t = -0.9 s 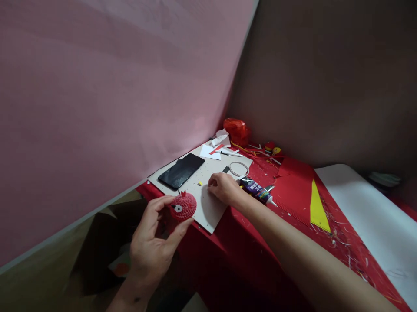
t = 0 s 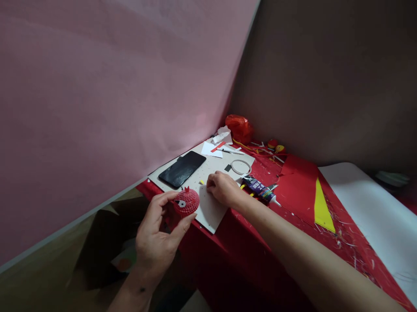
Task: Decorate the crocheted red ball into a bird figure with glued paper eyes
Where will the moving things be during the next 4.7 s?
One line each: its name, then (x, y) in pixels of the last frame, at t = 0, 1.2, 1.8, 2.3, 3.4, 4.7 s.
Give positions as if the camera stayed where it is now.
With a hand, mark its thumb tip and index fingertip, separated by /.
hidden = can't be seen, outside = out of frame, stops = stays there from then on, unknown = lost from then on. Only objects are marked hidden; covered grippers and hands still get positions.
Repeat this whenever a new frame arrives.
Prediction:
red crocheted ball: (186, 202) (190, 204) (191, 205) (211, 204) (264, 222) (265, 224)
left hand: (191, 212)/(178, 194) (195, 215)/(181, 196) (196, 215)/(183, 197) (217, 216)/(204, 197) (269, 234)/(259, 213) (267, 235)/(260, 213)
right hand: (212, 189)/(207, 190) (217, 195)/(212, 193) (217, 198)/(214, 198) (240, 201)/(240, 200) (286, 227)/(289, 215) (283, 227)/(287, 211)

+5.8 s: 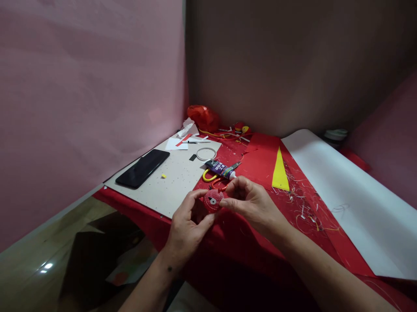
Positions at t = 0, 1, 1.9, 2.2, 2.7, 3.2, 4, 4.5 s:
right hand: (218, 201)/(229, 194) (221, 200)/(227, 200) (226, 198)/(232, 197) (220, 204)/(226, 193) stops

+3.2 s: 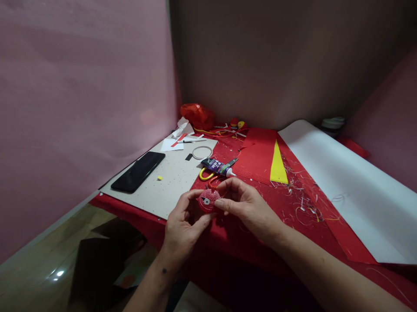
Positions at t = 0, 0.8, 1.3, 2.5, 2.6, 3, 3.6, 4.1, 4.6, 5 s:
red crocheted ball: (208, 200) (207, 200) (208, 200) (211, 193) (213, 191) (219, 185) (229, 177) stops
small white paper eye: hidden hidden hidden (213, 191) (216, 189) (224, 184) (228, 179) hidden hidden hidden
left hand: (214, 211)/(204, 193) (213, 211)/(204, 193) (215, 211)/(205, 194) (215, 202)/(207, 185) (218, 201)/(210, 184) (223, 197)/(216, 178) (219, 188)/(222, 187) (221, 183)/(228, 184) stops
right hand: (213, 201)/(220, 192) (213, 201)/(218, 192) (214, 200)/(218, 191) (226, 196)/(216, 188) (228, 193)/(218, 185) (232, 191)/(223, 180) (236, 183)/(229, 172) (234, 187)/(230, 173) (236, 187)/(232, 173) (236, 187)/(234, 173)

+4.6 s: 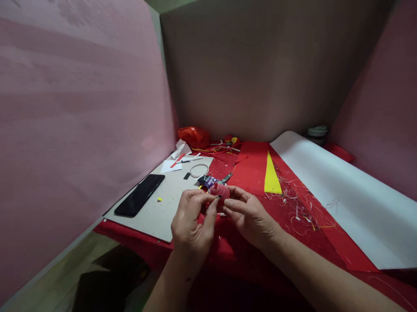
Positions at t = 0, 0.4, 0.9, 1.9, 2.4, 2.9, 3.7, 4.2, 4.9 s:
red crocheted ball: (220, 194) (220, 194) (220, 193) (226, 190) (233, 186) (236, 185) (234, 191) (240, 188) (237, 188)
small white paper eye: hidden hidden (222, 193) (231, 188) (238, 185) (241, 182) (236, 193) (243, 188) (241, 188)
left hand: (213, 201)/(217, 202) (213, 201)/(216, 202) (207, 199)/(209, 199) (233, 233)/(245, 229) (194, 229)/(203, 230) (208, 230)/(214, 233) (209, 230)/(213, 230) (194, 255)/(193, 266) (161, 198)/(163, 203)
right hand: (224, 203)/(222, 190) (225, 203)/(223, 190) (229, 198)/(220, 189) (233, 193)/(228, 188) (241, 189)/(236, 184) (246, 187)/(238, 183) (243, 195)/(234, 183) (246, 190)/(239, 180) (246, 190)/(238, 181)

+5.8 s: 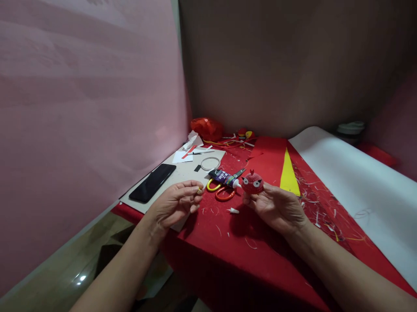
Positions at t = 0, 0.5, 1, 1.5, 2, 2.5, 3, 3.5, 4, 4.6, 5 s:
red crocheted ball: (252, 183) (253, 180) (275, 198) (277, 197) (280, 199) (284, 203) (307, 226) stops
small white paper eye: (256, 184) (256, 180) (270, 197) (272, 195) (275, 197) (281, 204) (292, 211) (308, 222) stops
small yellow beak piece: (201, 188) (226, 207) (227, 213) (226, 214) (230, 210) (230, 209) (241, 220) (250, 227) stops
left hand: (201, 192)/(202, 188) (228, 205)/(225, 206) (229, 210)/(226, 211) (227, 211)/(225, 212) (232, 208)/(229, 208) (231, 208)/(230, 206) (243, 219)/(240, 215) (250, 224)/(246, 225) (251, 224)/(247, 226) (254, 231)/(252, 229) (252, 230)/(248, 232)
right hand: (261, 187)/(255, 180) (261, 183)/(255, 177) (279, 196)/(285, 193) (283, 194)/(286, 198) (286, 193)/(287, 196) (298, 191)/(299, 192) (271, 234)/(264, 232) (257, 233)/(252, 233) (259, 234)/(252, 234) (259, 233)/(253, 232) (258, 235)/(252, 236)

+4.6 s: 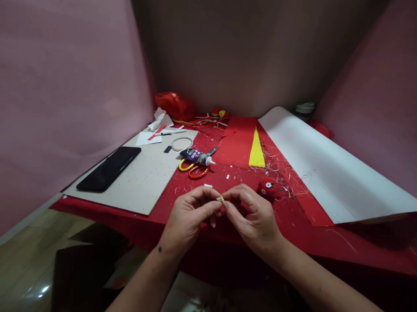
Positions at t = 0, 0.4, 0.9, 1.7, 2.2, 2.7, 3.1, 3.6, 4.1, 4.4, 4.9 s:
left hand: (223, 201)/(222, 200) (222, 200)/(218, 203) (221, 201)/(219, 205) stops
right hand: (227, 202)/(222, 202) (227, 204)/(221, 205) (229, 203)/(220, 206) (228, 203)/(221, 209) (227, 203)/(221, 209) (228, 204)/(221, 209) (228, 205)/(221, 210) (229, 204)/(222, 211) (228, 204)/(222, 211) (227, 205)/(221, 210) (227, 206)/(219, 208)

